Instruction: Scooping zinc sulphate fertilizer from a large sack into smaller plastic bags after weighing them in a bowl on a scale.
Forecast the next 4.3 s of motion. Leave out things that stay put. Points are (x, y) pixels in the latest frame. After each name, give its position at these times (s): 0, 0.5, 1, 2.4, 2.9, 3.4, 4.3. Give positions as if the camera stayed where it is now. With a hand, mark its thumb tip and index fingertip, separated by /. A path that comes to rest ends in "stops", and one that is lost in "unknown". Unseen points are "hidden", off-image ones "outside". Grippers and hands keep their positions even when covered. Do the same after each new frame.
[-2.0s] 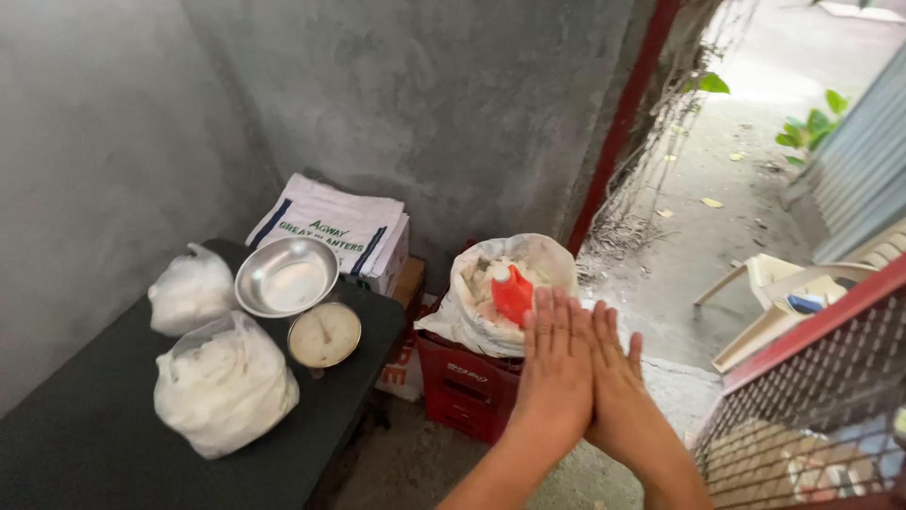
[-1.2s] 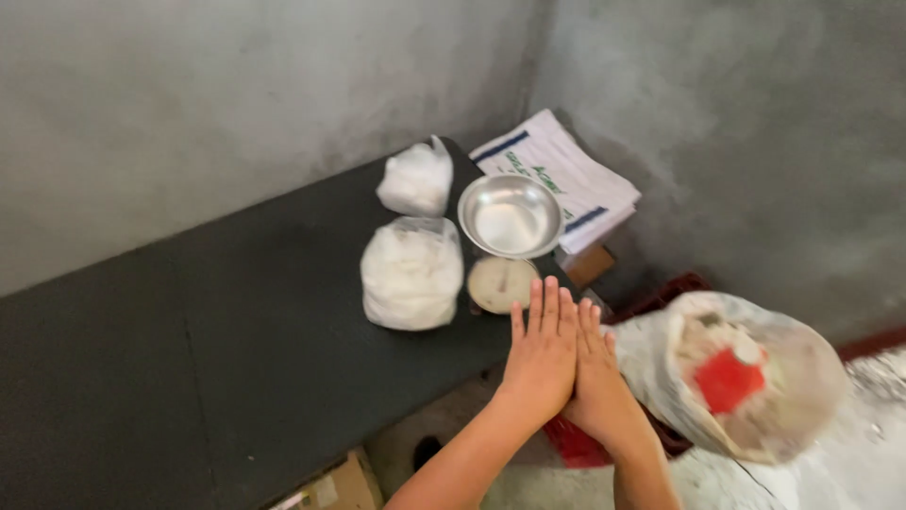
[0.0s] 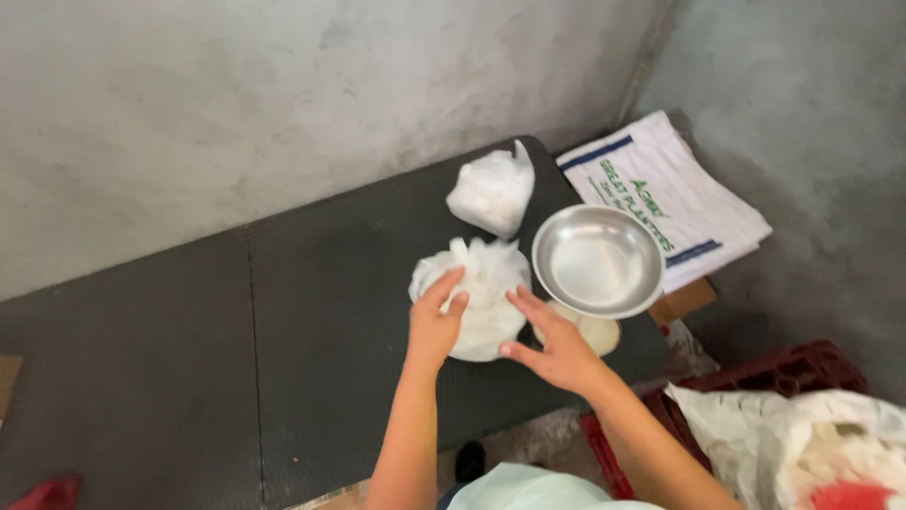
small translucent plastic bag: (484, 290) (652, 345) (726, 423) outside outside (705, 470) (653, 247)
left hand: (468, 296)/(465, 272) (614, 373)/(615, 370) (640, 401)/(636, 399) outside outside (710, 487)/(708, 452) (615, 242)/(644, 224)
right hand: (505, 352)/(510, 293) (707, 341)/(696, 318) (854, 490)/(860, 482) outside outside outside/(785, 502) (699, 268)/(719, 244)

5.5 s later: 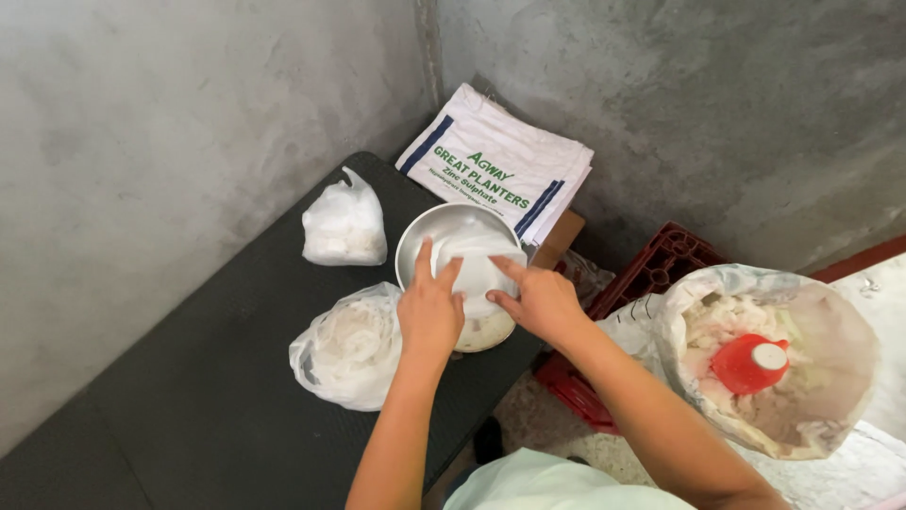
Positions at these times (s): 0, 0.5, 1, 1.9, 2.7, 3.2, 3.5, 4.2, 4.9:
red plastic scoop: (747, 364) (747, 364) (747, 364) (794, 420) (783, 357) (773, 419) (746, 401) (731, 343) (761, 371)
left hand: (459, 298)/(459, 258) (479, 293)/(474, 268) (661, 360)/(668, 341) (704, 381)/(685, 365) (689, 336)/(670, 344) (677, 343)/(659, 350) (682, 353)/(659, 368) (701, 380)/(680, 392) (687, 373)/(662, 375)
right hand: (490, 297)/(493, 257) (571, 329)/(582, 277) (807, 337)/(803, 332) (884, 429)/(872, 409) (836, 383)/(858, 374) (822, 432)/(849, 434) (789, 424)/(806, 419) (780, 371)/(780, 371) (834, 400)/(849, 407)

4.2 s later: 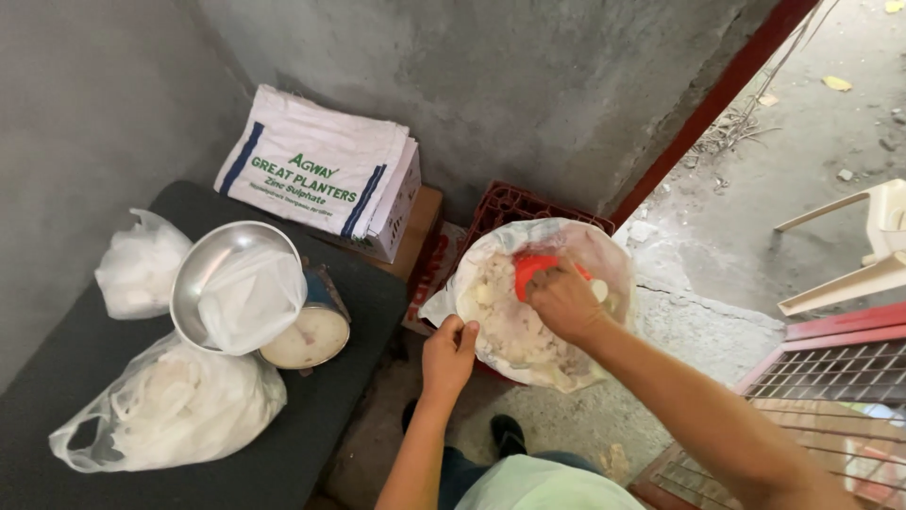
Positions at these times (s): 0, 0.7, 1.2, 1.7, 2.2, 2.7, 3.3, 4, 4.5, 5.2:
red plastic scoop: (535, 273) (577, 294) (576, 303) (558, 325) (539, 329) (540, 332) (570, 329) (537, 317) (549, 313) (533, 302)
left hand: (476, 322)/(465, 337) (476, 317)/(461, 324) (473, 279)/(458, 259) (477, 284)/(469, 262) (475, 285)/(468, 259) (469, 286)/(463, 264) (467, 286)/(461, 264) (463, 292)/(459, 267) stops
right hand: (543, 292)/(544, 292) (581, 306)/(595, 308) (582, 321)/(588, 325) (557, 322)/(577, 340) (549, 316)/(564, 332) (556, 313)/(563, 329) (571, 332)/(589, 345) (547, 327)/(557, 332) (554, 327)/(573, 340) (533, 317)/(551, 326)

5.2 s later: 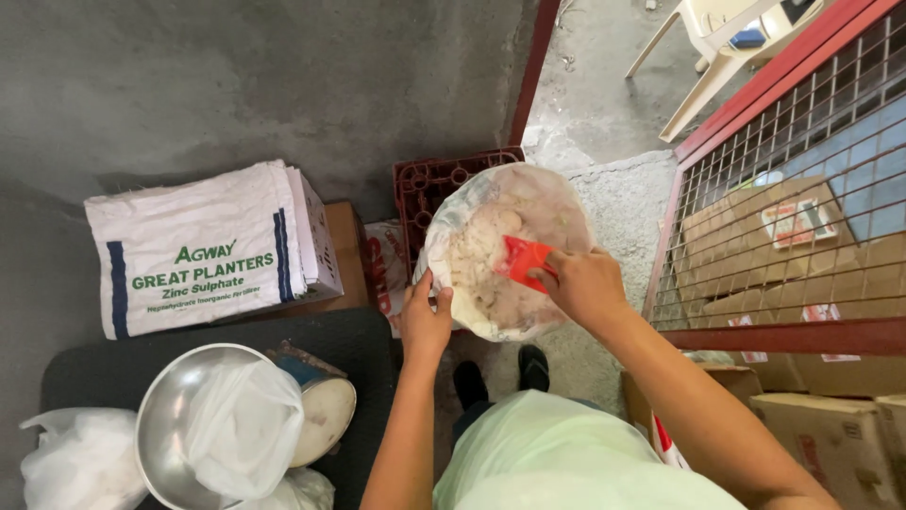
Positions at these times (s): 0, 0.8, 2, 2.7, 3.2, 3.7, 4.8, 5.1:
red plastic scoop: (528, 262) (534, 282) (199, 460) (368, 379) (583, 259) (528, 256) (544, 297) (447, 385)
small translucent plastic bag: (245, 428) (245, 428) (231, 425) (228, 437) stops
left hand: (450, 293)/(429, 270) (401, 363)/(372, 338) (219, 483)/(174, 454) (237, 483)/(184, 476) (491, 327)/(462, 304) (498, 321)/(456, 291) (471, 359)/(429, 337) (369, 483)/(326, 482)
right hand: (534, 274)/(553, 272) (556, 290)/(569, 279) (207, 447)/(213, 434) (410, 372)/(419, 363) (609, 260)/(618, 253) (537, 267)/(552, 265) (577, 302)/(581, 290) (486, 374)/(485, 347)

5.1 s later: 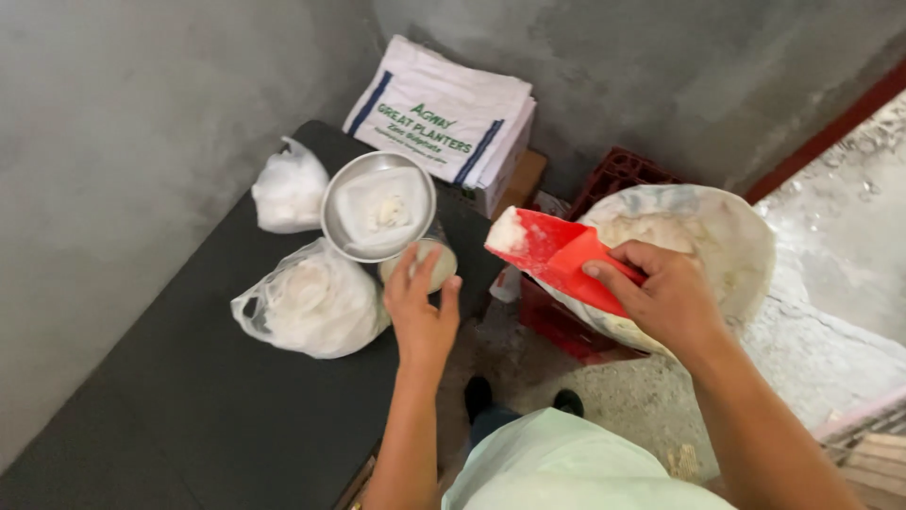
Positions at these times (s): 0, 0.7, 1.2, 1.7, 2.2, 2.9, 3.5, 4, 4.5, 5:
red plastic scoop: (559, 256) (371, 197) (393, 199) (602, 260) (727, 314) (687, 266) (669, 261) (682, 274) (666, 280) (529, 239)
left hand: (453, 280)/(435, 250) (382, 239)/(366, 216) (367, 247)/(344, 220) (488, 246)/(482, 219) (627, 288)/(619, 251) (615, 260)/(609, 223) (615, 247)/(611, 211) (621, 244)/(620, 201) (606, 258)/(595, 212) (392, 252)/(371, 223)
right hand: (597, 266)/(607, 257) (377, 206)/(396, 191) (406, 208)/(433, 201) (636, 266)/(637, 277) (742, 325)/(760, 337) (686, 278)/(704, 289) (672, 273)/(689, 283) (688, 289)/(704, 302) (684, 301)/(696, 305) (556, 246)/(571, 234)

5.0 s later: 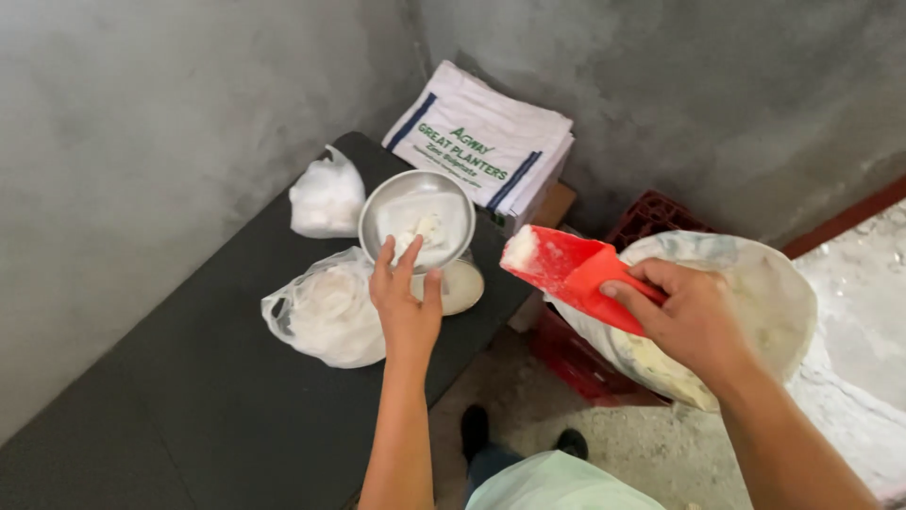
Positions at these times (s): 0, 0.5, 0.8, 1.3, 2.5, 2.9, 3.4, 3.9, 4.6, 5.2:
red plastic scoop: (583, 275) (436, 217) (411, 201) (510, 236) (764, 341) (719, 281) (737, 307) (727, 320) (789, 393) (597, 324)
left hand: (436, 271)/(418, 239) (420, 256)/(406, 232) (415, 251)/(400, 223) (405, 261)/(390, 232) (696, 264)/(690, 241) (670, 227)/(658, 231) (666, 222)/(651, 220) (668, 248)/(655, 227) (693, 349)/(682, 313) (500, 317)/(481, 285)
right hand: (613, 286)/(627, 275) (434, 215)/(459, 208) (431, 210)/(436, 210) (534, 255)/(551, 258) (777, 362)/(794, 369) (722, 298)/(735, 312) (737, 321)/(753, 338) (731, 334)/(744, 344) (805, 419)/(814, 421) (626, 338)/(632, 337)

